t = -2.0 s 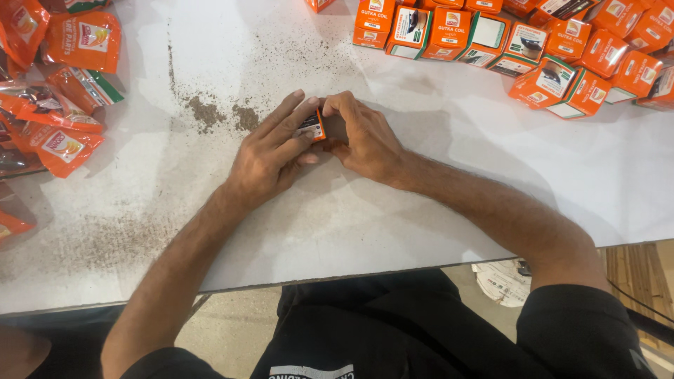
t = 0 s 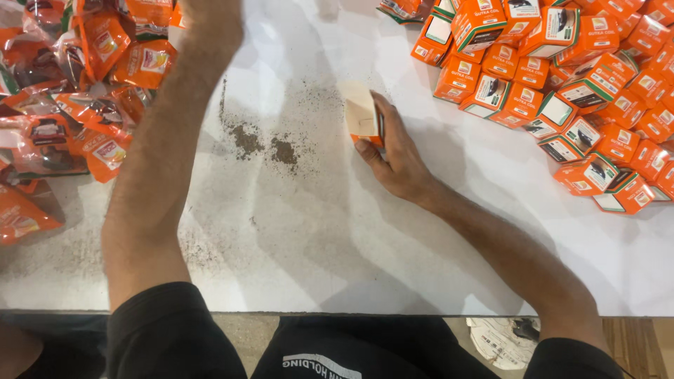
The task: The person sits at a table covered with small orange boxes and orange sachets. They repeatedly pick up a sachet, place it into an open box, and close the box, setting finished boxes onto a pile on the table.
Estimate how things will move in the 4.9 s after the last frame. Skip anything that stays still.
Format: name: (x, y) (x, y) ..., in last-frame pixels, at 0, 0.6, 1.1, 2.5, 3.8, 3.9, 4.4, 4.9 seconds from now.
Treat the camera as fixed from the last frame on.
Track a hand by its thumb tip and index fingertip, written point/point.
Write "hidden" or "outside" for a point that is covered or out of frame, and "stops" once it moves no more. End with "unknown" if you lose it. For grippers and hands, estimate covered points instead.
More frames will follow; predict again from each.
small orange box: (364, 119) (376, 171) (365, 165) (342, 164) (427, 71) stops
orange plastic sachet: hidden (359, 158) (364, 185) (341, 169) hidden hidden hidden hidden
small orange box: hidden (192, 107) (192, 107) (192, 107) (203, 101) (252, 127) (339, 162) (360, 178)
orange plastic sachet: (131, 105) (131, 105) (131, 105) (131, 105) (131, 105) (131, 105) (177, 107) (349, 177)
left hand: (253, 15)/(248, 6) (351, 186)/(348, 180) (374, 178)/(368, 167) (334, 163)/(338, 161) (238, 119)/(202, 80) (262, 138)/(260, 110) (185, 135)/(180, 108) (340, 187)/(335, 179)
right hand: (358, 141)/(374, 93) (365, 186)/(368, 154) (368, 185)/(366, 150) (357, 190)/(352, 159) (353, 157)/(386, 108) (333, 181)/(357, 118) (343, 182)/(346, 145) (351, 191)/(351, 156)

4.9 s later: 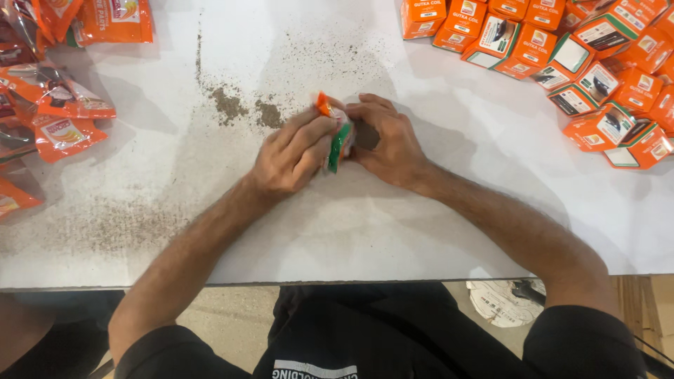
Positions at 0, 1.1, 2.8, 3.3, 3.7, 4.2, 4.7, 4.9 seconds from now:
small orange box: (351, 137) (327, 124) hidden hidden hidden hidden hidden hidden
small orange box: hidden hidden hidden (240, 33) (334, 113) (336, 125) (343, 127) (342, 127)
orange plastic sachet: hidden hidden hidden hidden hidden (213, 32) (327, 119) (327, 120)
left hand: (331, 148)/(324, 139) (306, 120)/(318, 111) unknown
right hand: (344, 153)/(341, 113) (337, 147)/(333, 115) (344, 117)/(348, 56) (328, 141)/(349, 57) (334, 141)/(345, 88) (336, 154)/(340, 111) stops

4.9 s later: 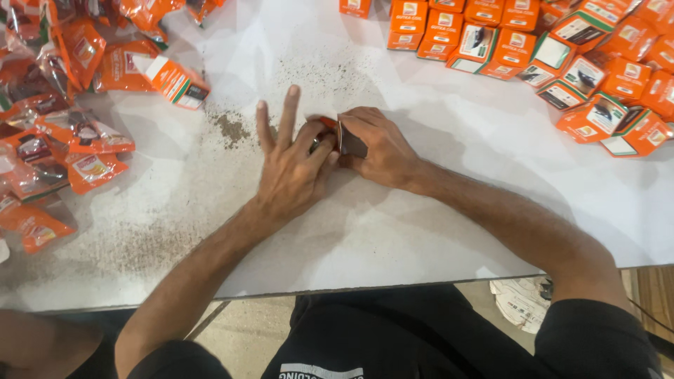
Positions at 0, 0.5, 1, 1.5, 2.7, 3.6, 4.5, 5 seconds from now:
small orange box: (339, 138) (319, 135) (320, 137) (328, 140) (363, 36) stops
small orange box: (175, 81) (175, 81) (175, 81) (175, 81) (319, 116) (327, 127) (313, 133) (321, 132)
orange plastic sachet: hidden hidden hidden hidden (256, 19) (319, 129) hidden hidden
left hand: (332, 154)/(331, 144) (318, 128)/(319, 123) (318, 134)/(320, 124) (330, 155)/(324, 146) (249, 23)/(247, 5) (317, 126)/(313, 113) (313, 129)/(315, 121) (323, 150)/(318, 136)
right hand: (338, 164)/(334, 122) (334, 163)/(332, 124) (334, 162)/(339, 144) (342, 158)/(349, 133) (329, 144)/(330, 101) (332, 153)/(323, 111) (331, 155)/(321, 127) (336, 153)/(342, 119)

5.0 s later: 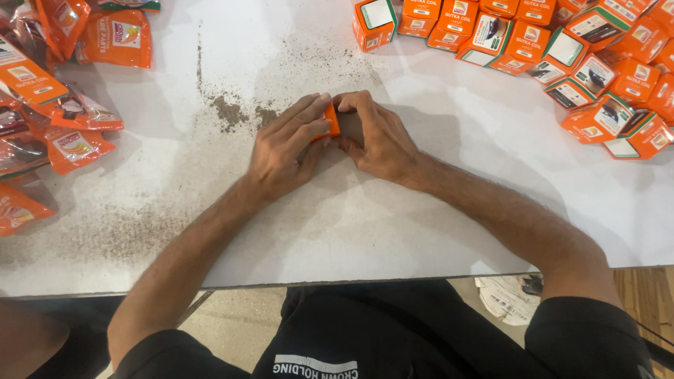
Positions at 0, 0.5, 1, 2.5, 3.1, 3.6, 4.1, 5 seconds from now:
small orange box: (26, 76) (26, 76) hidden (326, 134) (307, 131) (307, 136) (311, 138) outside
orange plastic sachet: hidden hidden hidden (324, 132) (312, 141) hidden hidden hidden
left hand: (325, 139)/(322, 123) (330, 152)/(330, 127) (86, 36)/(14, 27) (319, 134)/(316, 133) (303, 125)/(308, 116) (307, 134)/(305, 128) (315, 153)/(311, 138) unknown
right hand: (338, 143)/(346, 107) (339, 143)/(322, 101) (316, 124)/(316, 80) (323, 159)/(318, 120) (323, 156)/(317, 118) (319, 156)/(320, 138) (325, 155)/(330, 134) (361, 16)/outside

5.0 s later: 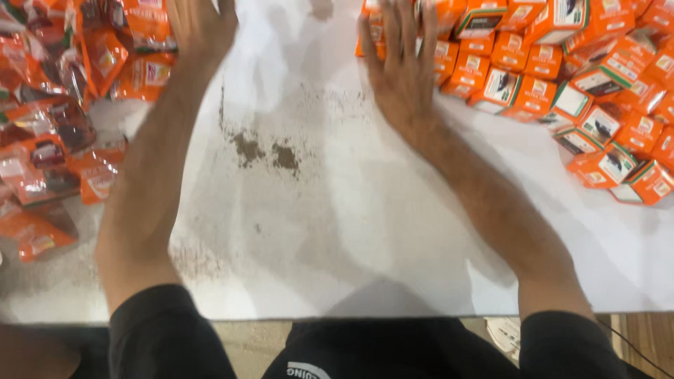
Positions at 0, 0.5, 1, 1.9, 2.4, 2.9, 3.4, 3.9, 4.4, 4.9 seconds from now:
small orange box: hidden (256, 27) (318, 139) (340, 164) (323, 154) (326, 159) (326, 167) (328, 160) outside outside
right hand: (374, 63)/(365, 26) (312, 129)/(326, 74) (321, 162)/(327, 117) (341, 179)/(336, 144) (332, 180)/(337, 140) (328, 179)/(330, 154) (337, 177)/(346, 149) (331, 180)/(335, 141) (362, 116)/(387, 55) (345, 115)/(357, 58)

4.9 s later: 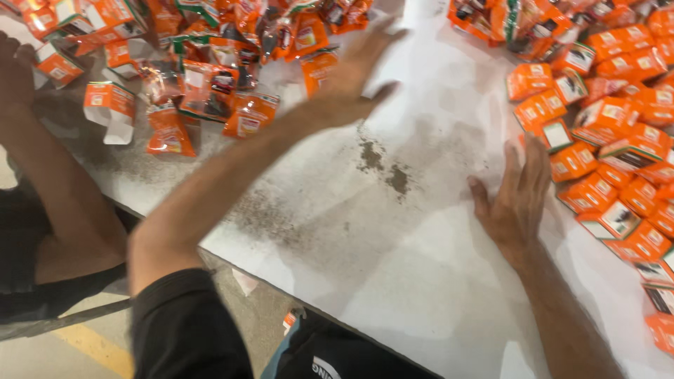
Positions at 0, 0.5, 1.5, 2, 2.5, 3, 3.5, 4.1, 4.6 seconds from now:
left hand: (392, 84)/(398, 29) outside outside unknown
right hand: (461, 179)/(501, 142) (329, 169)/(338, 126) (321, 183)/(331, 143) (315, 185)/(326, 152) (312, 177)/(322, 145) (306, 185)/(310, 158) (296, 188)/(287, 144) (337, 215)/(338, 192) (373, 64)/(406, 8)

